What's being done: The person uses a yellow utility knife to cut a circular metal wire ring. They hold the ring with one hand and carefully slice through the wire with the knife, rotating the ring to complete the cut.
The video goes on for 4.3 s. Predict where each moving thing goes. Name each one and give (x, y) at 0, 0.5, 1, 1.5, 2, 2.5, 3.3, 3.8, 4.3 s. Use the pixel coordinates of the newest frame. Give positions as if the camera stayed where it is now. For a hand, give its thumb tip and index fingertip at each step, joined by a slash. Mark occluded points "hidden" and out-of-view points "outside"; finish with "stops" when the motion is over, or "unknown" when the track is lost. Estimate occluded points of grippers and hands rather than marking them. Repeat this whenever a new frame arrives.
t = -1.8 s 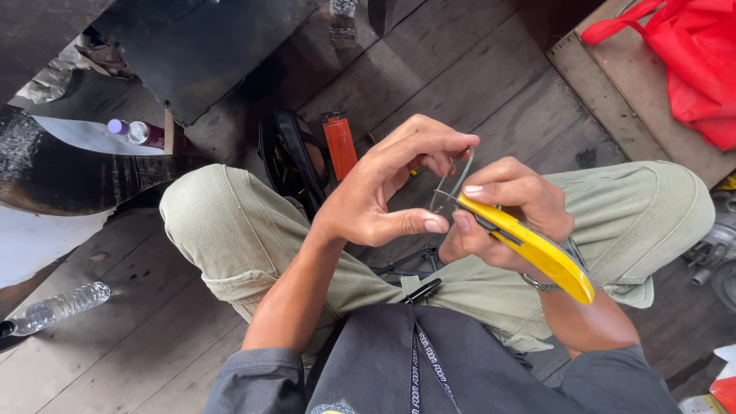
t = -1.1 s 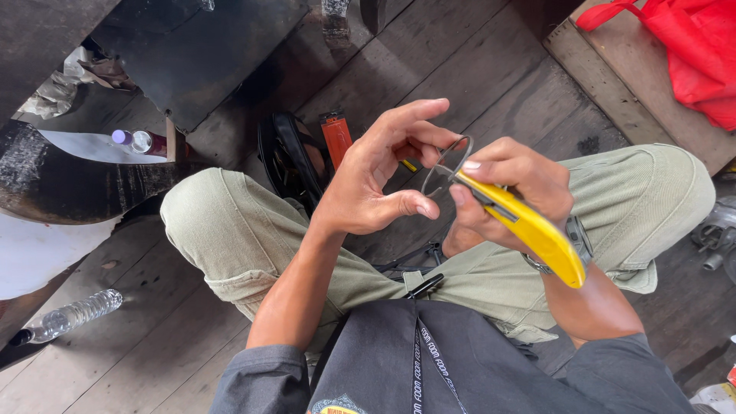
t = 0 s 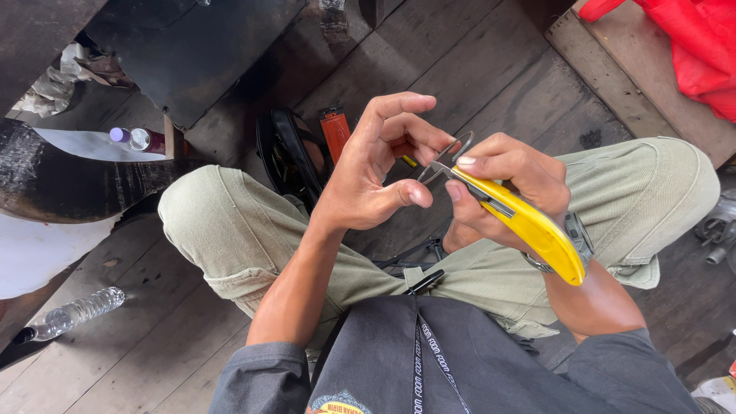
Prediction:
yellow utility knife: (521, 220) (511, 227) (495, 228) (493, 225) (490, 226) (486, 226) (486, 226) (483, 223) (481, 218)
thin metal ring: (444, 160) (449, 168) (450, 175) (448, 175) (445, 175) (443, 178) stops
left hand: (426, 203)/(429, 104) (441, 218)/(428, 101) (446, 223)/(422, 104) (446, 225)/(419, 102) (448, 220)/(418, 102) (460, 219)/(445, 144) (459, 218)/(441, 151) (460, 212)/(441, 146) (461, 205)/(438, 145)
right hand: (448, 185)/(465, 169) (444, 193)/(468, 182) (429, 214)/(456, 179) (430, 225)/(456, 179) (435, 202)/(459, 176) (436, 206)/(454, 176) (440, 192)/(454, 180) (440, 183)/(455, 178) (441, 182)/(456, 173)

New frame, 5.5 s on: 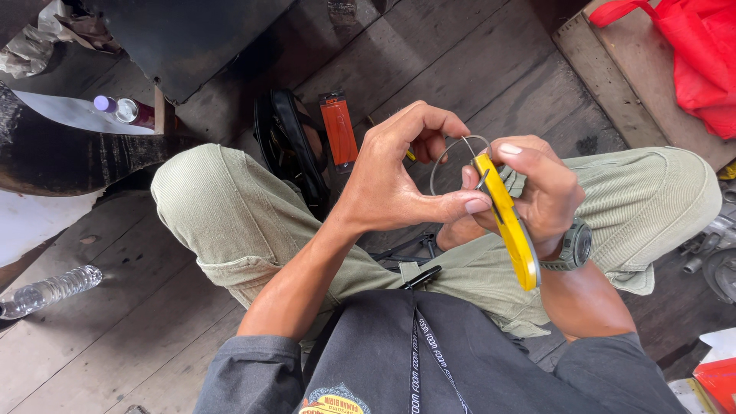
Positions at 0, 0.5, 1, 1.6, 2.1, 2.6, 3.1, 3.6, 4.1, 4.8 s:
yellow utility knife: (506, 214) (519, 209) (529, 211) (503, 211) (501, 210) (496, 211) (519, 209) (545, 197) (513, 204) (503, 208)
thin metal ring: (462, 169) (464, 171) (471, 164) (471, 161) (469, 158) (471, 158) (471, 159) (491, 156) (484, 152) (482, 151)
left hand: (486, 197)/(464, 139) (477, 207)/(472, 142) (482, 206)/(466, 138) (487, 199)/(460, 139) (489, 190)/(457, 138) (492, 190)/(457, 141) (491, 193)/(456, 142) (489, 196)/(485, 127) (493, 189)/(466, 139) (495, 186)/(461, 142)
right hand: (466, 188)/(514, 156) (478, 164)/(507, 153) (477, 179)/(535, 146) (471, 171)/(498, 174) (472, 168)/(500, 174) (471, 166)/(494, 177) (483, 160)/(515, 142) (501, 146)/(532, 139) (482, 161)/(513, 160) (470, 165)/(499, 161)

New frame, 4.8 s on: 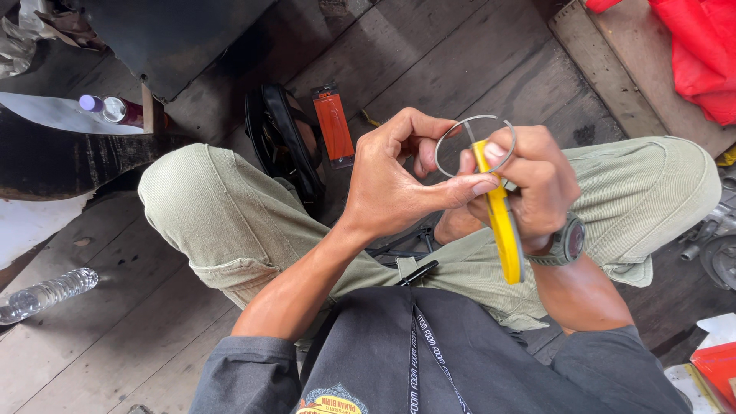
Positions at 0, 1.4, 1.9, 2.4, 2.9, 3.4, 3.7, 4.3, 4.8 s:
yellow utility knife: (498, 205) (501, 206) (490, 208) (498, 206) (532, 208) (573, 203) (581, 202) (571, 202) (544, 211)
thin metal ring: (475, 147) (475, 150) (476, 151) (476, 150) (471, 143) (474, 127) (466, 131) (432, 140) (465, 161)
left hand: (489, 183)/(454, 138) (488, 181)/(457, 141) (489, 184)/(453, 144) (488, 181)/(453, 141) (485, 180)/(445, 123) (487, 165)/(450, 89) (480, 176)/(457, 82) (411, 143)/(464, 79) (482, 206)/(474, 113)
right hand: (464, 161)/(493, 156) (474, 164)/(501, 167) (467, 159)/(500, 177) (474, 164)/(505, 166) (483, 163)/(518, 153) (531, 150)/(574, 147) (535, 155)/(571, 146) (509, 166)/(539, 152) (475, 184)/(510, 162)

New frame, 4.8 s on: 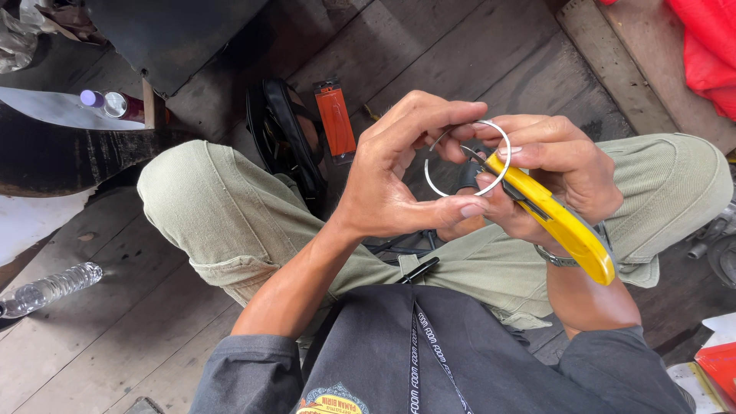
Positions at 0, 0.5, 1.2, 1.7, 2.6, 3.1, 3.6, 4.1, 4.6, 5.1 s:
yellow utility knife: (550, 212) (529, 215) (523, 222) (523, 221) (513, 229) (512, 228) (509, 226) (515, 218) stops
thin metal ring: (468, 160) (483, 167) (480, 167) (480, 167) (479, 168) (480, 166) (479, 165) stops
left hand: (484, 207)/(478, 111) (490, 211)/(451, 93) (487, 216)/(436, 96) (489, 215)/(435, 98) (491, 210)/(436, 99) (492, 208)/(435, 98) (495, 209)/(431, 100) (497, 207)/(427, 99) stops
right hand: (478, 183)/(515, 161) (481, 167)/(508, 161) (479, 171)/(501, 173) (477, 173)/(503, 167) (466, 179)/(487, 179) (464, 179)/(486, 181) (463, 176)/(491, 172) (475, 164)/(497, 164) stops

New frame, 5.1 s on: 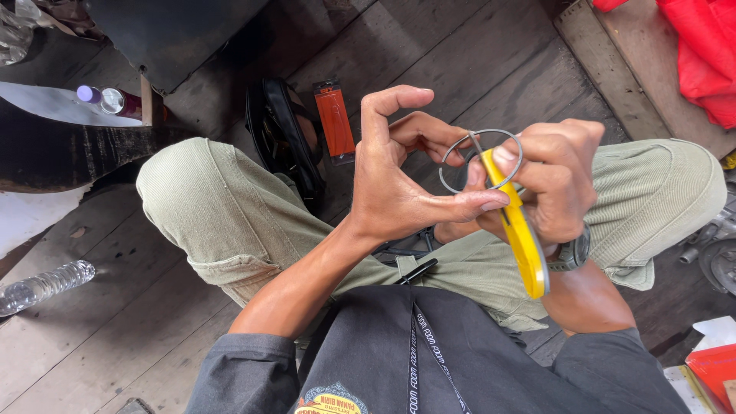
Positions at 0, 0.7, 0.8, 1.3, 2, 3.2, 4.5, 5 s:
right hand: (479, 167)/(502, 165) (480, 162)/(503, 164) (475, 168)/(499, 167) (479, 164)/(505, 161) (471, 172)/(493, 170) (477, 170)/(499, 168) (468, 180)/(490, 176) (472, 173)/(494, 171)

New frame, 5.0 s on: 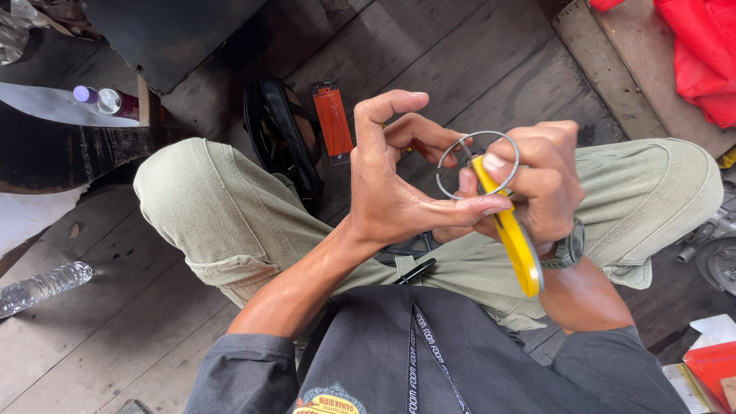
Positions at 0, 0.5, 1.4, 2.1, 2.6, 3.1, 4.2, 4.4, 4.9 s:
left hand: (505, 208)/(423, 107) (505, 206)/(421, 103) (502, 205)/(420, 103) (503, 204)/(421, 103) (501, 196)/(418, 101) (500, 200)/(418, 103) (499, 199)/(417, 105) (502, 199)/(420, 104) (499, 191)/(417, 100)

